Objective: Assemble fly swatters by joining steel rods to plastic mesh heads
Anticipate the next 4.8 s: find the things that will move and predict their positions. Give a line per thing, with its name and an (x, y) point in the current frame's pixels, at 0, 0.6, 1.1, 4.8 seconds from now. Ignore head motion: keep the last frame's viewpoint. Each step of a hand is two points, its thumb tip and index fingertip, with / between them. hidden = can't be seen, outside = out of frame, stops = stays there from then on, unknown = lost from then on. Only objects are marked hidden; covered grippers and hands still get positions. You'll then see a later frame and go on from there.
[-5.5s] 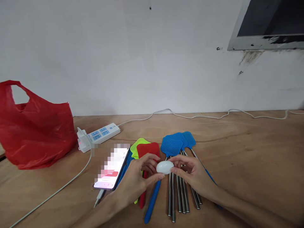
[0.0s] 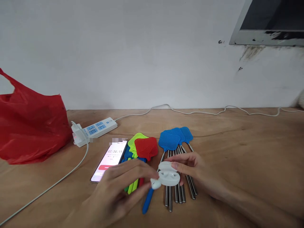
blue fly swatter: (158, 168) (158, 168) (158, 168) (166, 163)
white oval earbud case: (169, 175) (166, 184) (166, 180) (57, 170)
white earbud: (155, 184) (159, 178) (162, 180) hidden
left hand: (149, 184)/(155, 179) (158, 174)/(161, 179) (156, 180)/(165, 168) unknown
right hand: (170, 164)/(163, 161) (165, 170)/(160, 170) (166, 169)/(160, 169) (163, 170)/(165, 172)

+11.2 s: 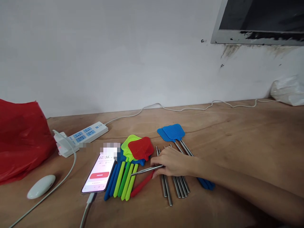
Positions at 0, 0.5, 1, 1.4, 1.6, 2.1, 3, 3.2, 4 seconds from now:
red plastic handle: (142, 184) (148, 177) (154, 176) (154, 176) (154, 176) (154, 174) (155, 166) (158, 172) (150, 167)
steel rod: (148, 170) (155, 164) (161, 164) (163, 164) (164, 165) (164, 165) (167, 153) (168, 147) (175, 143)
right hand: (151, 179)/(153, 168) (157, 175)/(160, 166) (162, 174)/(165, 167) (163, 175)/(165, 169) (163, 176)/(166, 169) (162, 176)/(167, 171) (164, 169)/(170, 170) (164, 157)/(169, 162) (178, 136)/(176, 139)

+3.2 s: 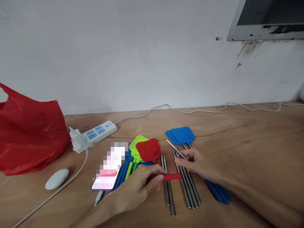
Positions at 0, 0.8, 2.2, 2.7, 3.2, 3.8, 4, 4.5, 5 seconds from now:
red plastic handle: (167, 177) (159, 170) (163, 174) (205, 183) (206, 183) (212, 189) (214, 192) stops
steel rod: (178, 151) (185, 147) (186, 157) (187, 144) (185, 146) (177, 159) (176, 165) stops
left hand: (166, 176)/(168, 183) (162, 172)/(161, 174) (165, 177)/(165, 180) (150, 164)/(152, 151) (154, 166)/(148, 155) (154, 162)/(144, 152) (151, 158)/(143, 150) (151, 159)/(143, 150) (141, 149)/(134, 137)
right hand: (173, 161)/(179, 167) (190, 140)/(187, 143) (178, 162)/(173, 165) (186, 144)/(188, 158) (184, 146)/(187, 160) (176, 158)/(172, 155) (176, 166)/(171, 162) (176, 170)/(172, 165) (175, 168)/(173, 165)

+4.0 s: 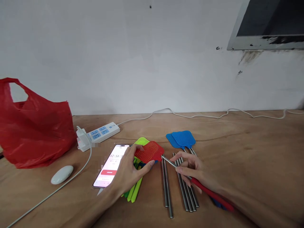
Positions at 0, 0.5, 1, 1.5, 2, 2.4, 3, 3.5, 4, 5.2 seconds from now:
red plastic handle: (212, 194) (212, 194) (211, 194) (211, 197) (212, 187) (209, 186) (209, 187) (210, 192) (216, 199) (200, 193)
steel rod: (175, 167) (175, 169) (175, 168) (175, 170) (184, 155) (186, 152) (183, 155) (183, 159) (179, 172) (186, 160)
red mesh swatter head: (150, 153) (149, 152) (146, 150) (148, 151) (161, 131) (166, 127) (161, 132) (163, 135) (150, 152) (175, 141)
left hand: (151, 159)/(144, 151) (152, 159)/(144, 150) (142, 149)/(136, 137) (146, 153)/(143, 139) (145, 152)/(146, 140) (158, 172)/(157, 161) (150, 167)/(149, 155) (149, 158)/(149, 154) (148, 152)/(147, 143) (142, 157)/(137, 166)
right hand: (175, 167)/(170, 163) (174, 171)/(171, 166) (174, 169)/(172, 166) (173, 170)/(173, 169) (182, 152)/(181, 154) (183, 149)/(183, 150) (179, 151)/(174, 155) (177, 153)/(175, 154) (172, 172)/(176, 173) (183, 154)/(183, 155)

